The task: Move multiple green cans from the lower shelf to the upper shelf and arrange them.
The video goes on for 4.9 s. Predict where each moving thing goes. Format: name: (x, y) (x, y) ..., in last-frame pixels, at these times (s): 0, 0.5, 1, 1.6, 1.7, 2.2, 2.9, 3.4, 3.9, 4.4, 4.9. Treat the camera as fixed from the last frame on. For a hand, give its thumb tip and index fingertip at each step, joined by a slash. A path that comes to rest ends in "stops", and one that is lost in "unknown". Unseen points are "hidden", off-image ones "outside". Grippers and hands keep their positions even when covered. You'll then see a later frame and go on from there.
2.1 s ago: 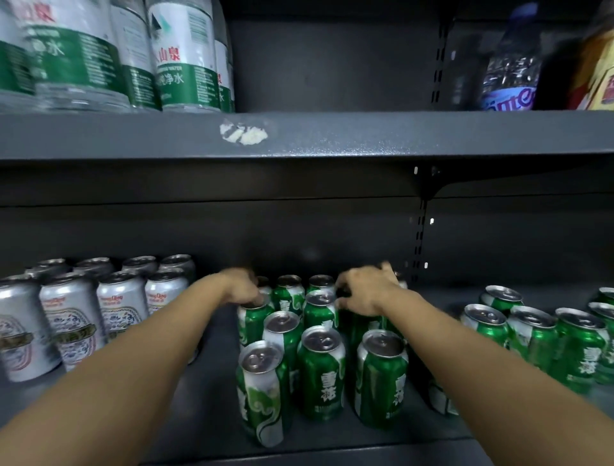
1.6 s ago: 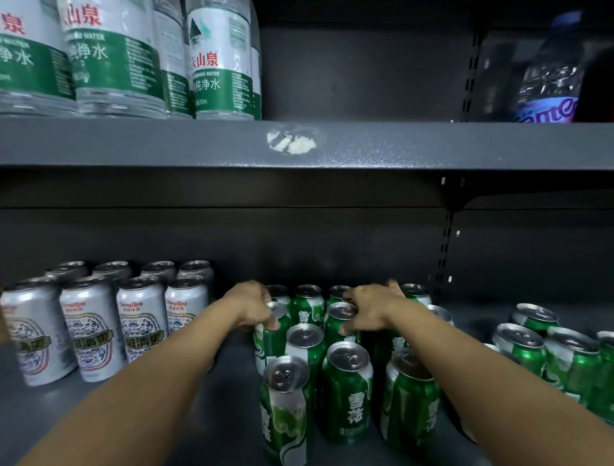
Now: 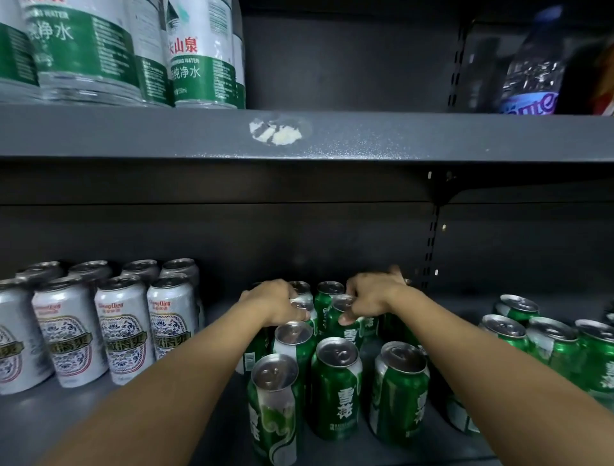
green beer can: (407, 331) (419, 331) (380, 325) (395, 324) (395, 323) (389, 324) (384, 321) stops
green beer can: (462, 408) (462, 408) (462, 408) (502, 394) (501, 392) (430, 333) (435, 341) stops
green beer can: (294, 347) (294, 347) (294, 347) (294, 347) (294, 347) (294, 347) (294, 347) (294, 347) (298, 346) (262, 350) (236, 388)
green beer can: (274, 408) (274, 408) (274, 408) (274, 408) (274, 408) (274, 408) (274, 408) (274, 408) (274, 408) (274, 408) (271, 435)
green beer can: (337, 388) (337, 388) (337, 388) (337, 388) (337, 388) (337, 388) (337, 388) (337, 388) (337, 388) (352, 374) (352, 382)
green beer can: (399, 392) (399, 392) (399, 392) (399, 392) (399, 392) (399, 392) (404, 397) (410, 374) (405, 384) stops
left hand: (311, 313)/(294, 296) (347, 302)/(328, 284) (354, 318)/(337, 291) (405, 311)/(392, 288) (400, 314)/(391, 293) (391, 326)/(392, 294) (322, 313)/(321, 298) (291, 306)/(280, 320) (311, 326)/(287, 306) (281, 344)/(262, 335) (257, 352)/(240, 331)
right hand: (336, 318)/(349, 298) (394, 313)/(412, 286) (375, 333)/(388, 312) (468, 379)/(460, 344) (470, 376)/(453, 337) (403, 314)/(427, 297) (397, 399)/(386, 331) (390, 359)/(406, 309) (333, 330)/(351, 298) (333, 359)/(348, 323) (261, 398)/(275, 347)

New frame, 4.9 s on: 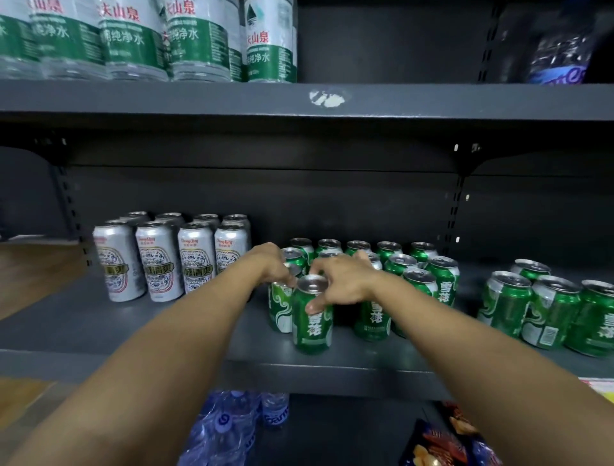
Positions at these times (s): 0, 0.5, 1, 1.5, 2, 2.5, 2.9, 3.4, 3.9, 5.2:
green beer can: (312, 314) (330, 302) (329, 302) (328, 301) (328, 295) stops
green beer can: (417, 301) (417, 301) (417, 301) (417, 301) (416, 304) (423, 304) (424, 305) (423, 305) (422, 305) (407, 310)
green beer can: (505, 304) (505, 304) (505, 304) (505, 304) (505, 304) (512, 310) (509, 307) (486, 309) (473, 304) hidden
green beer can: (551, 311) (551, 311) (551, 311) (551, 311) (551, 311) (551, 311) (551, 311) (551, 311) (551, 311) (340, 219)
left hand: (298, 283)/(284, 269) (306, 281)/(274, 258) (300, 287)/(289, 262) (337, 273)/(323, 243) (383, 307)/(385, 264) (430, 301)/(424, 258) (439, 302)/(429, 264) (437, 303)/(427, 264) (435, 305)/(426, 267) (349, 232)/(338, 222)
right hand: (302, 307)/(312, 278) (326, 292)/(334, 260) (324, 293)/(332, 261) (358, 281)/(371, 251) (411, 298)/(407, 262) (477, 284)/(499, 266) (505, 305)/(482, 274) (484, 306)/(463, 276) (451, 294)/(456, 271) (329, 209)/(338, 207)

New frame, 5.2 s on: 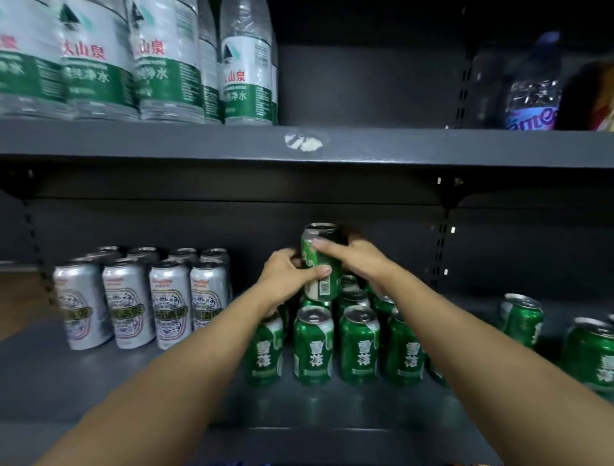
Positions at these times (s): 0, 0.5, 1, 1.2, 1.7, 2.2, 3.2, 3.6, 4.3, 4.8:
green beer can: (321, 261) (345, 252) (341, 263) (331, 261) (314, 251) (298, 251) (287, 249) stops
left hand: (333, 270)/(321, 260) (244, 281)/(266, 292) (255, 294)/(281, 312) (256, 295)/(280, 313) (264, 304)/(275, 315) (289, 273)/(274, 263) (291, 266)/(277, 249) (284, 265)/(281, 250) (287, 261)/(277, 247) (293, 269)/(277, 249)
right hand: (311, 248)/(320, 244) (332, 239)/(356, 233) (329, 248)/(351, 262) (320, 248)/(346, 250) (301, 241)/(328, 233) (284, 241)/(308, 233) (291, 242)/(294, 239) (283, 249)/(299, 248) (281, 252)/(299, 250) (294, 247)/(308, 253)

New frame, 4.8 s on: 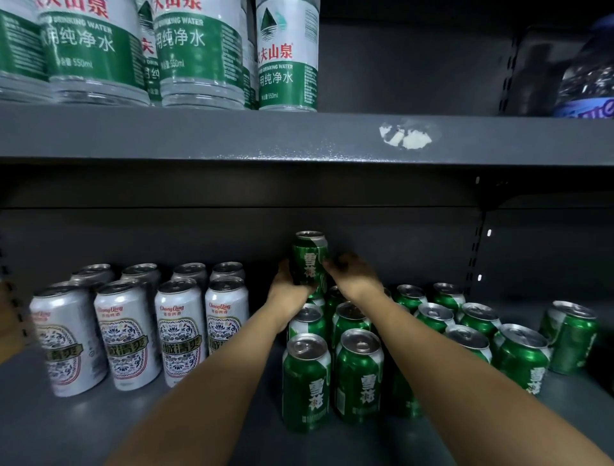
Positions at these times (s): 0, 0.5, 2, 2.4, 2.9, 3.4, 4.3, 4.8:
green beer can: outside outside (486, 269) (380, 262) (350, 262) stops
left hand: (323, 284)/(300, 261) (397, 285)/(384, 265) (500, 298)/(447, 271) (370, 284)/(352, 266) (356, 295)/(341, 269) (354, 294)/(345, 282) (326, 278)/(298, 263) (327, 281)/(297, 264)
right hand: (322, 258)/(334, 264) (472, 278)/(483, 275) (474, 276)/(474, 269) (361, 269)/(382, 246) (340, 267)/(358, 248) (370, 260)/(388, 255) (334, 270)/(357, 250) (334, 275)/(358, 256)

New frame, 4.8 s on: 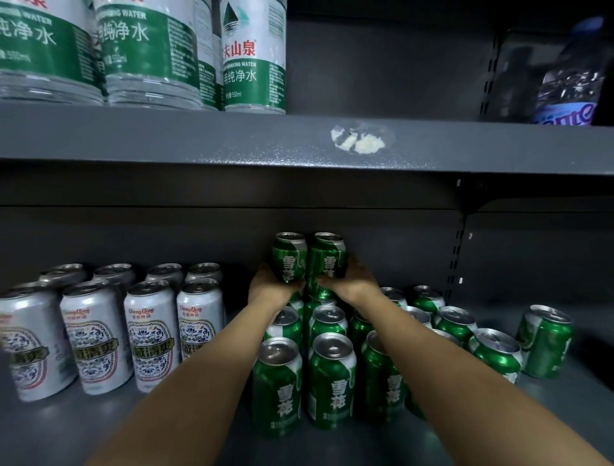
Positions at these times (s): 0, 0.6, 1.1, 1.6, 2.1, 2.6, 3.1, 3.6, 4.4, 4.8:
green beer can: (544, 340) (544, 340) (550, 318) (440, 259) (382, 261) (364, 265) stops
left hand: (306, 283)/(277, 265) (412, 271)/(396, 255) (469, 298)/(447, 281) (448, 285)/(414, 283) (347, 283)/(350, 270) (325, 268)/(313, 242) (337, 254)/(322, 230) (345, 252)/(318, 226) (346, 251)/(314, 227) (356, 258)/(333, 230)
right hand: (313, 277)/(339, 258) (509, 277)/(536, 280) (523, 302)/(554, 290) (423, 250)/(436, 236) (361, 274)/(380, 254) (348, 274)/(369, 256) (346, 276)/(372, 250) (346, 276)/(372, 250) (344, 276)/(372, 248) (363, 268)/(388, 250)

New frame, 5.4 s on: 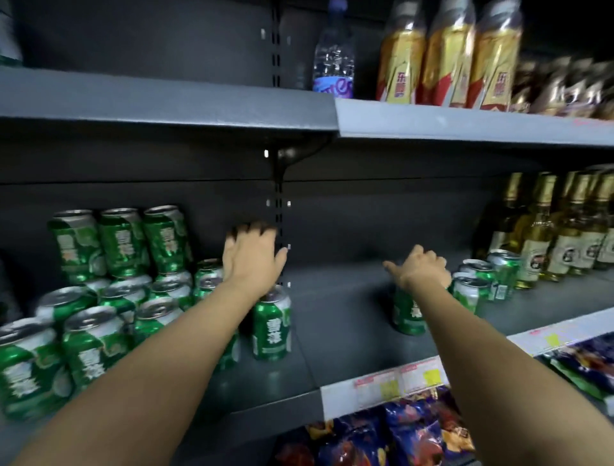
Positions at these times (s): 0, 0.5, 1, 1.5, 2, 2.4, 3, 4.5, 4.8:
green beer can: (410, 307) (368, 271) (253, 223) (229, 225) (210, 234) stops
green beer can: (477, 275) (477, 275) (477, 275) (477, 275) (477, 275) (477, 275) (428, 288) (225, 214) (222, 217)
left hand: (283, 243)/(273, 229) (290, 244)/(275, 228) (282, 246)/(252, 248) (186, 250)/(182, 231) (168, 256)/(154, 229) (173, 256)/(168, 257) (250, 248)/(247, 238) (222, 243)/(201, 245) (210, 254)/(195, 238)
right hand: (385, 261)/(417, 252) (353, 258)/(377, 239) (248, 212)/(265, 209) (219, 236)/(240, 223) (197, 246)/(221, 234) (228, 239)/(256, 231) (419, 266)/(437, 248) (236, 241)/(257, 223) (234, 244)/(258, 228)

